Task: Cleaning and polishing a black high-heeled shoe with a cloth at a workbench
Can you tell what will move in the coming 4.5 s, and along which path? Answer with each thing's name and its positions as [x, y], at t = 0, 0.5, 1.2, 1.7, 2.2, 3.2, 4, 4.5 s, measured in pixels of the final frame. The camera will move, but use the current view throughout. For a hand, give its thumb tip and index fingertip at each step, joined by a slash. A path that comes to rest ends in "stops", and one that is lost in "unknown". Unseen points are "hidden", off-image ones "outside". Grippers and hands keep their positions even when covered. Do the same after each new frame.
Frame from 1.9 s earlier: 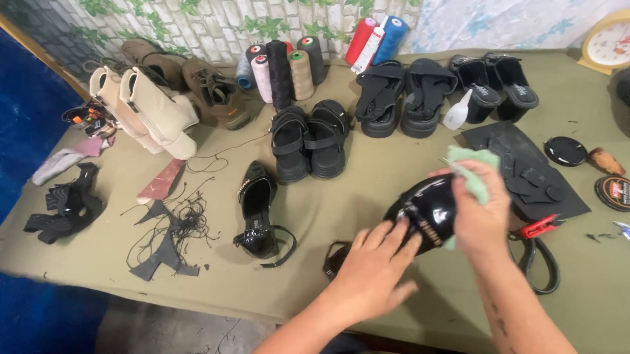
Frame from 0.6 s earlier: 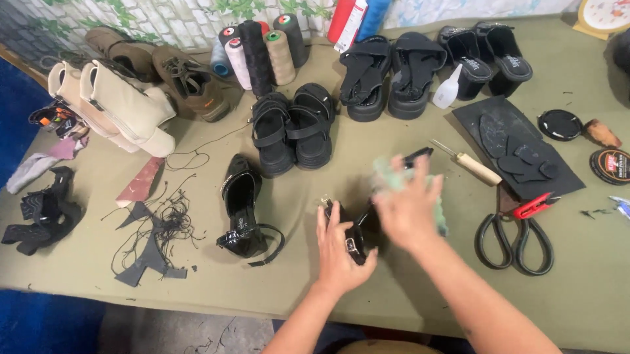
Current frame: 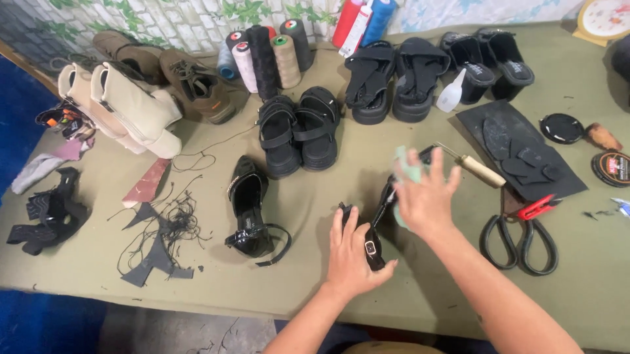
black patent high-heeled shoe: [381, 214] [388, 200] [381, 207] [390, 197] [390, 205] [391, 213] [397, 193] [399, 193]
green cloth: [406, 179] [374, 222] [402, 175] [395, 216] [432, 222] [392, 169] [387, 204] [410, 189]
left hand: [394, 262]/[367, 226] [398, 272]/[355, 215] [394, 268]/[366, 220] [387, 265]/[368, 220] [397, 273]/[377, 225] [414, 259]/[387, 217] [422, 260]/[379, 214] [416, 259]/[392, 216]
right hand: [397, 188]/[394, 159] [371, 240]/[348, 228] [399, 179]/[398, 158] [383, 234]/[368, 217] [413, 255]/[433, 202] [388, 191]/[376, 182] [391, 221]/[381, 208] [411, 186]/[410, 179]

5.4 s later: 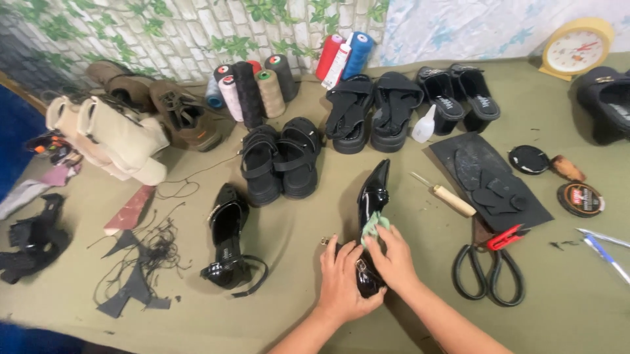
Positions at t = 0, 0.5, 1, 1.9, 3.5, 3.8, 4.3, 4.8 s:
black patent high-heeled shoe: [369, 218] [361, 218] [361, 219] [359, 222] [353, 239] [353, 239] [348, 230] [352, 228]
green cloth: [374, 227] [366, 232] [368, 217] [404, 258] [445, 255] [455, 249] [397, 232] [352, 247]
left hand: [383, 289]/[361, 246] [379, 286]/[356, 245] [383, 285]/[355, 245] [370, 275]/[349, 247] outside [377, 284]/[363, 247] [311, 235]/[318, 256] [328, 247]/[327, 269]
right hand: [369, 235]/[369, 238] [364, 242]/[359, 247] [365, 225]/[364, 232] [408, 251]/[400, 244] [457, 246]/[456, 241] [467, 244]/[458, 246] [398, 231]/[402, 218] [353, 257]/[349, 251]

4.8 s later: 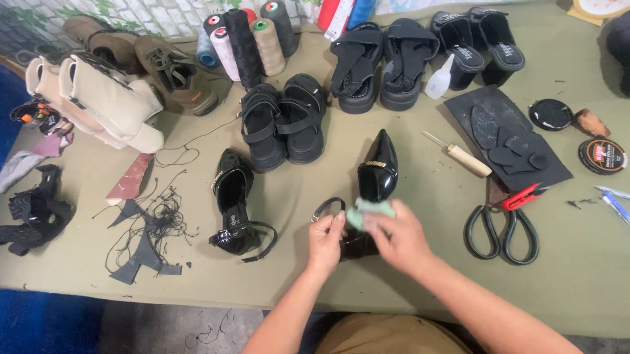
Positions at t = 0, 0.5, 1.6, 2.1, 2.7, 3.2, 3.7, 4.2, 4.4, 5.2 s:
black patent high-heeled shoe: [373, 193] [370, 190] [372, 198] [383, 205] [369, 211] [358, 247] [371, 272] [381, 217] [382, 214] [368, 226]
green cloth: [368, 211] [385, 210] [376, 233] [386, 258] [394, 284] [384, 216] [384, 218] [404, 184] hidden hidden
left hand: [342, 212]/[343, 234] [346, 214]/[345, 235] [342, 215]/[345, 235] [357, 233]/[355, 228] [387, 242]/[363, 189] [384, 272]/[362, 223] [387, 310]/[376, 239] [389, 229]/[377, 202] [391, 223]/[377, 201] [376, 215]/[373, 204]
right hand: [370, 222]/[365, 216] [378, 216]/[375, 195] [355, 258]/[373, 229] [363, 264]/[379, 254] [375, 277]/[383, 261] [385, 235]/[374, 209] [378, 233]/[371, 210] [373, 250]/[395, 186] [372, 242]/[384, 190] [370, 220]/[374, 210]

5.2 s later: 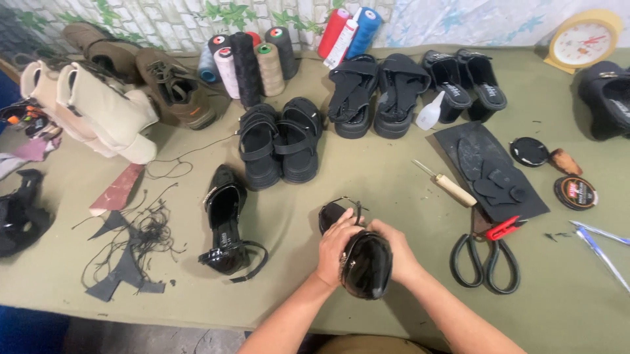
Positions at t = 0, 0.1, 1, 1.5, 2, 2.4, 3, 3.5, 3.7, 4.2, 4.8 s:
black patent high-heeled shoe: [360, 254] [359, 256] [356, 255] [354, 257] [356, 257] [356, 254] [362, 253] [364, 255] [359, 247] [330, 229] [394, 234]
green cloth: hidden hidden [373, 232] [374, 232] hidden hidden hidden [373, 223] [385, 235] [425, 265] [412, 223]
left hand: [366, 241]/[364, 230] [365, 241]/[364, 231] [361, 235]/[369, 229] [363, 237]/[366, 230] [362, 237]/[366, 228] [363, 234]/[366, 230] [364, 244]/[365, 228] [359, 239]/[364, 230] [360, 235]/[361, 224] [356, 226]/[347, 216] [394, 265]/[389, 261]
right hand: [360, 245]/[363, 235] [357, 245]/[358, 236] [363, 244]/[377, 240] [371, 244]/[377, 240] [370, 246]/[375, 240] [370, 249]/[372, 235] [363, 249]/[359, 234] [370, 235]/[371, 237] [384, 245]/[379, 245] [419, 250]/[420, 244] [415, 218]/[431, 181]

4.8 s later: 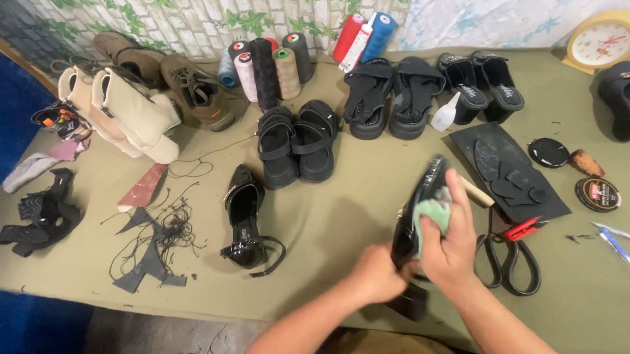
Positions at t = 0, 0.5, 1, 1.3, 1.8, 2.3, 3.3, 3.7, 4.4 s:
black patent high-heeled shoe: [411, 231] [400, 249] [415, 212] [477, 214] [605, 89] [549, 77] [563, 90] stops
green cloth: [432, 218] [453, 191] [467, 184] [467, 184] [467, 184] [467, 184] [467, 184] [442, 202] [440, 212]
black patent high-heeled shoe: [245, 216] [245, 216] [245, 216] [245, 216] [245, 216] [245, 216] [245, 216] [245, 216] [308, 226]
left hand: [414, 261]/[408, 257] [403, 285]/[396, 286] [429, 246]/[399, 207] [464, 283]/[451, 224] [431, 263]/[425, 240] [430, 256]/[424, 244] [411, 254]/[409, 243] [264, 273]/[208, 265] [332, 293]/[301, 269]
right hand: [436, 212]/[452, 176] [452, 206]/[476, 178] [404, 297]/[430, 246] [481, 258]/[468, 246] [608, 126]/[603, 126] [569, 98]/[562, 99] [466, 157]/[481, 127] [418, 217]/[423, 191] [435, 223]/[435, 219]

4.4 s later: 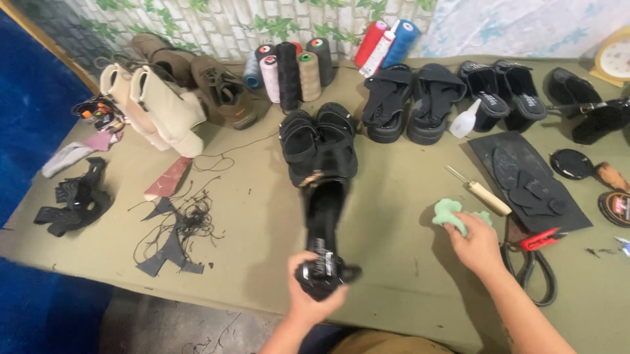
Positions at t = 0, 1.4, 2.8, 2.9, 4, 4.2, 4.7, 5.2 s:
green cloth: [455, 215] [407, 218] [414, 211] [411, 208] [409, 223] [409, 211] stops
black patent high-heeled shoe: [324, 221] [408, 233] [409, 234] [408, 234] [410, 234] [409, 235] [409, 229] [409, 230]
left hand: [344, 284]/[316, 259] [421, 283]/[398, 255] [422, 285]/[397, 252] [422, 284]/[397, 252] [421, 284]/[397, 251] [422, 284]/[398, 250] [381, 256]/[390, 246] [384, 250]/[387, 241]
right hand: [449, 226]/[449, 222] [400, 234]/[414, 227] [410, 227]/[426, 221] [405, 218]/[423, 211] [414, 238]/[407, 235] [411, 226]/[413, 219] [405, 222]/[412, 213] [405, 222]/[410, 214]

